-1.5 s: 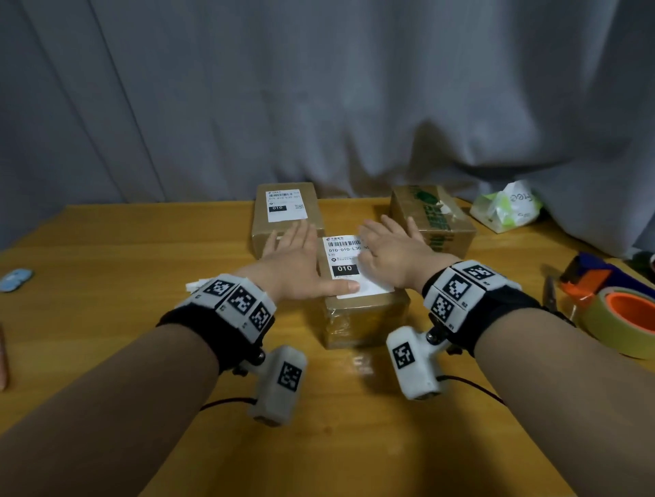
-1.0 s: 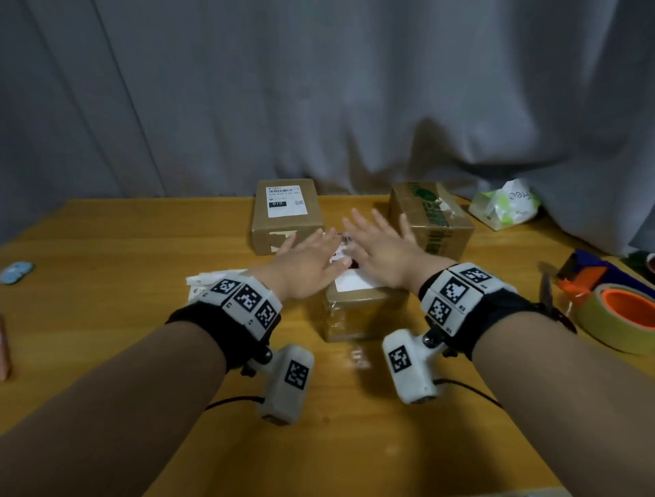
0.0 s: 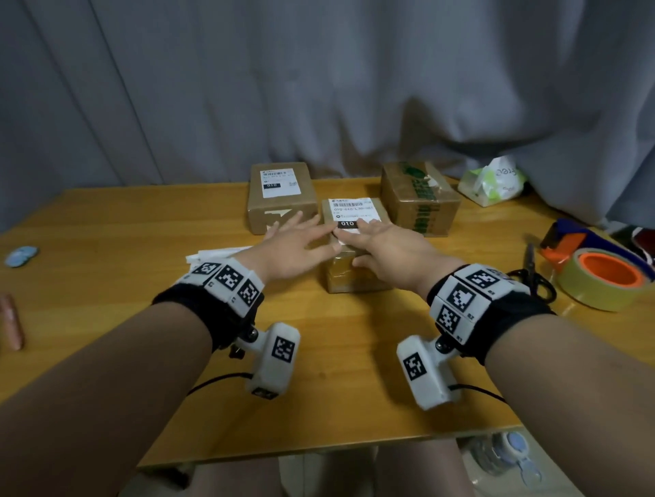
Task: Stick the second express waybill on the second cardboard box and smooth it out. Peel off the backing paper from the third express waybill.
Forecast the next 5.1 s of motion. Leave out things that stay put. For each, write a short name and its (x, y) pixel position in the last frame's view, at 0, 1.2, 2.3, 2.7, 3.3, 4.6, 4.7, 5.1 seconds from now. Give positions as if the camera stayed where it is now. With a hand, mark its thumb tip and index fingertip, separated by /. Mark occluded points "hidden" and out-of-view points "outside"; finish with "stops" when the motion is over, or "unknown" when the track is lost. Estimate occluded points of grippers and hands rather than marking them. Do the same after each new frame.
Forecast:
small cardboard box with clear tape: (356, 246) (336, 168) (316, 166) stops
white printed express waybill: hidden (214, 306) (251, 299) (293, 277) (316, 237) (306, 214) (306, 217) (308, 222)
left hand: (340, 244)/(338, 220) (287, 176)/(292, 172) (252, 296)/(229, 277) (283, 245)/(287, 255) (276, 204)/(278, 206) (283, 196)/(282, 197) (286, 199)/(286, 199) (283, 191)/(288, 197)
right hand: (352, 257)/(334, 223) (333, 195)/(329, 156) (283, 276)/(287, 248) (288, 242)/(294, 239) (319, 184)/(310, 194) (296, 183)/(299, 173) (297, 178)/(295, 170) (289, 190)/(291, 179)

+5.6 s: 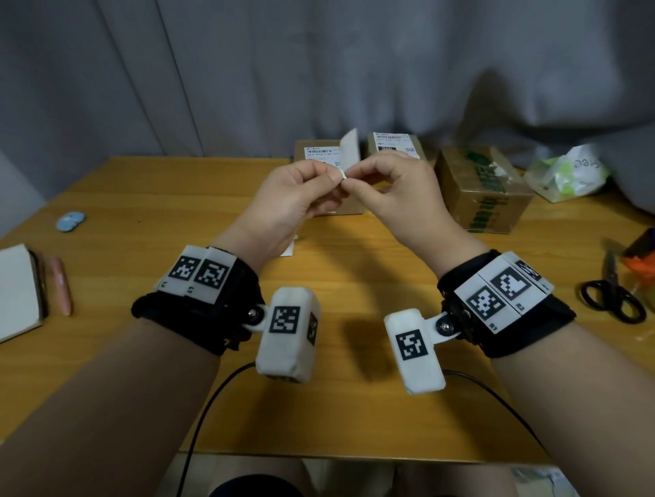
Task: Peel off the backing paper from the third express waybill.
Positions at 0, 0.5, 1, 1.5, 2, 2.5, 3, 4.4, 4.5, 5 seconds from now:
white printed express waybill: (350, 160) (361, 162) (354, 210) (353, 213) (348, 211) (341, 210) (348, 205) (336, 205) stops
right hand: (344, 179)/(345, 174) (352, 175)/(348, 176) (353, 176)/(349, 181) (354, 177)/(350, 183) (339, 188)/(344, 180) (343, 197)/(344, 182) (344, 186)/(345, 175) (352, 173)/(345, 179) (350, 176)/(344, 180) (358, 169)/(346, 177)

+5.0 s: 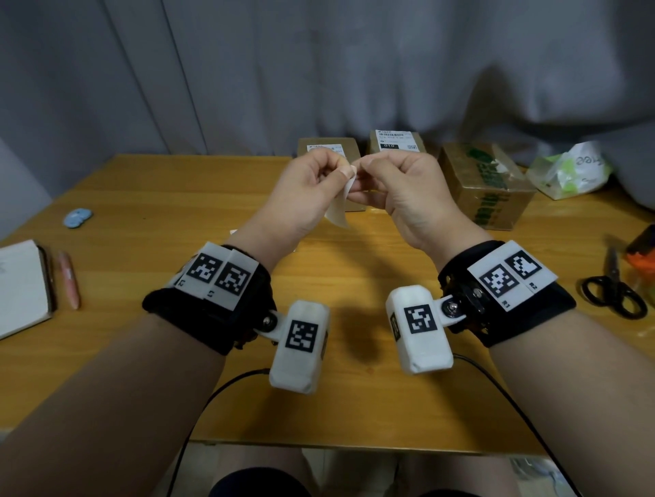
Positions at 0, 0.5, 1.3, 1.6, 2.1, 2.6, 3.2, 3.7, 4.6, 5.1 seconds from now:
white printed express waybill: (341, 199) (343, 184) (346, 178) (346, 181) (347, 182) (343, 164) (342, 181) (352, 168) (348, 176) (349, 189)
left hand: (351, 168)/(351, 176) (335, 168)/(342, 173) (340, 157)/(348, 174) (350, 173)/(351, 182) (340, 172)/(337, 178) (350, 180)/(352, 188) (330, 186)/(329, 191) (346, 180)/(353, 187) (330, 184)/(336, 188) (312, 182)/(318, 187)
right hand: (361, 164)/(349, 173) (360, 161)/(351, 173) (356, 168)/(355, 176) (354, 169)/(350, 175) (377, 152)/(351, 176) (350, 179)/(347, 184) (351, 185)/(353, 189) (356, 173)/(348, 183) (352, 183)/(353, 188) (357, 188)/(356, 192)

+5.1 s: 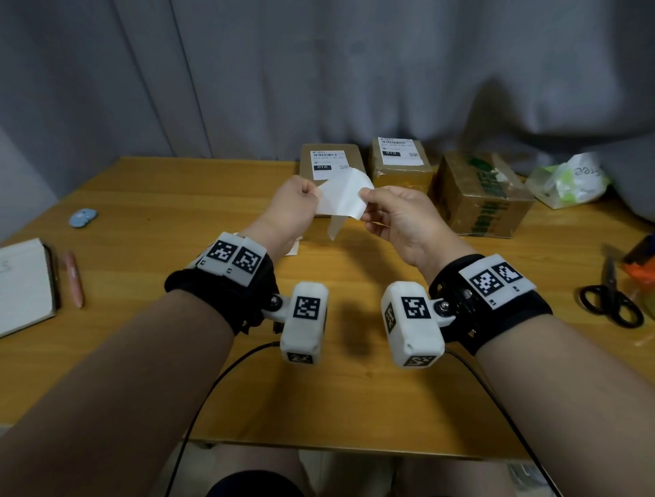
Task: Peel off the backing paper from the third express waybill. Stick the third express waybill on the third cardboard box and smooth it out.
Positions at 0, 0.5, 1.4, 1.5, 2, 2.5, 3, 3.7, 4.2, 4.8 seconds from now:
white printed express waybill: (351, 195) (347, 206) (368, 199) (369, 199) (377, 189) (367, 185) (363, 184) (361, 183) (385, 179) (389, 191)
white waybill backing paper: (327, 199) (311, 208) (340, 221) (340, 222) (343, 201) (329, 190) (309, 197) (290, 201) (278, 199) hidden
left hand: (315, 187)/(321, 192) (283, 209)/(294, 210) (342, 175)/(363, 210) (346, 180)/(360, 204) (352, 185)/(353, 198) (337, 185)/(321, 182) (309, 195)/(289, 191) (264, 199)/(257, 183) (282, 192)/(266, 187) (299, 204)/(293, 224)
right hand: (359, 194)/(358, 198) (362, 200)/(362, 203) (376, 188)/(363, 184) (377, 189)/(366, 184) (389, 178)/(380, 172) (379, 176)/(377, 171) (380, 174)/(382, 171) (382, 173)/(384, 170) (401, 168)/(398, 164) (404, 181)/(403, 178)

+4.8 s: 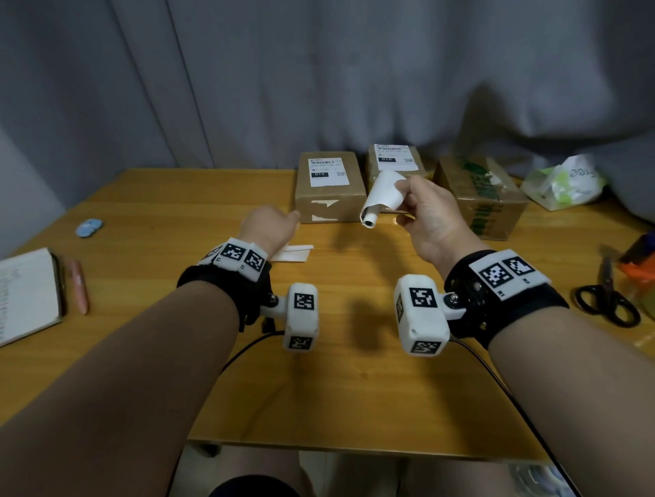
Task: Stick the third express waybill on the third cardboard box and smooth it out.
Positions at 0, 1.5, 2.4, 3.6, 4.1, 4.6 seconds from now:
cardboard box with green-printed tape: (483, 197) (493, 227) (411, 276) stops
white printed express waybill: (382, 196) (528, 161) (446, 196) (406, 214) (417, 221) (406, 230)
left hand: (295, 210)/(290, 229) (486, 210)/(473, 195) (427, 214)/(415, 195) (384, 203)/(382, 211) (386, 214)/(387, 216) (383, 227)/(373, 230)
right hand: (396, 185)/(395, 182) (549, 152)/(548, 152) (466, 172)/(458, 182) (410, 231)/(414, 240) (426, 226)/(424, 215) (418, 233)/(413, 229)

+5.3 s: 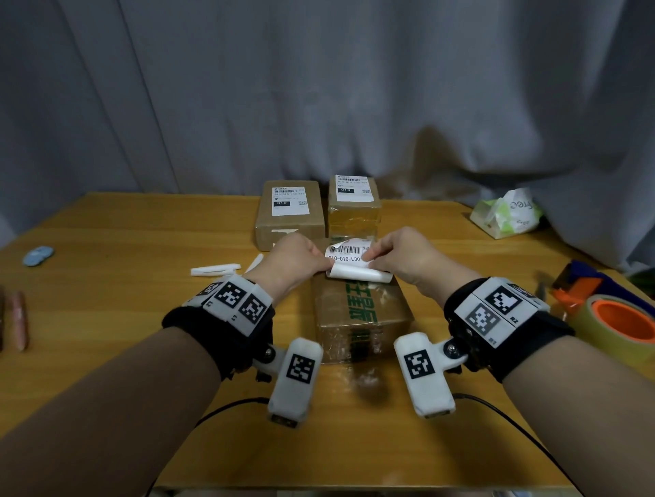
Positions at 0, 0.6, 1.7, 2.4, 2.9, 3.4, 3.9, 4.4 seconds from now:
white printed express waybill: (354, 260) (350, 261) (354, 268) (353, 276) (355, 274) (352, 274) stops
left hand: (332, 260)/(326, 264) (330, 230)/(340, 244) (342, 267)/(338, 263) (360, 301)/(355, 277) (358, 306)/(353, 277) (361, 302)/(354, 278) (337, 282)/(336, 264) (318, 265)/(306, 238)
right hand: (370, 263)/(362, 261) (366, 250)/(361, 264) (389, 249)/(374, 264) (353, 271)/(354, 268) (359, 301)/(362, 277) (356, 299)/(358, 278) (353, 291)/(340, 273) (342, 291)/(332, 277)

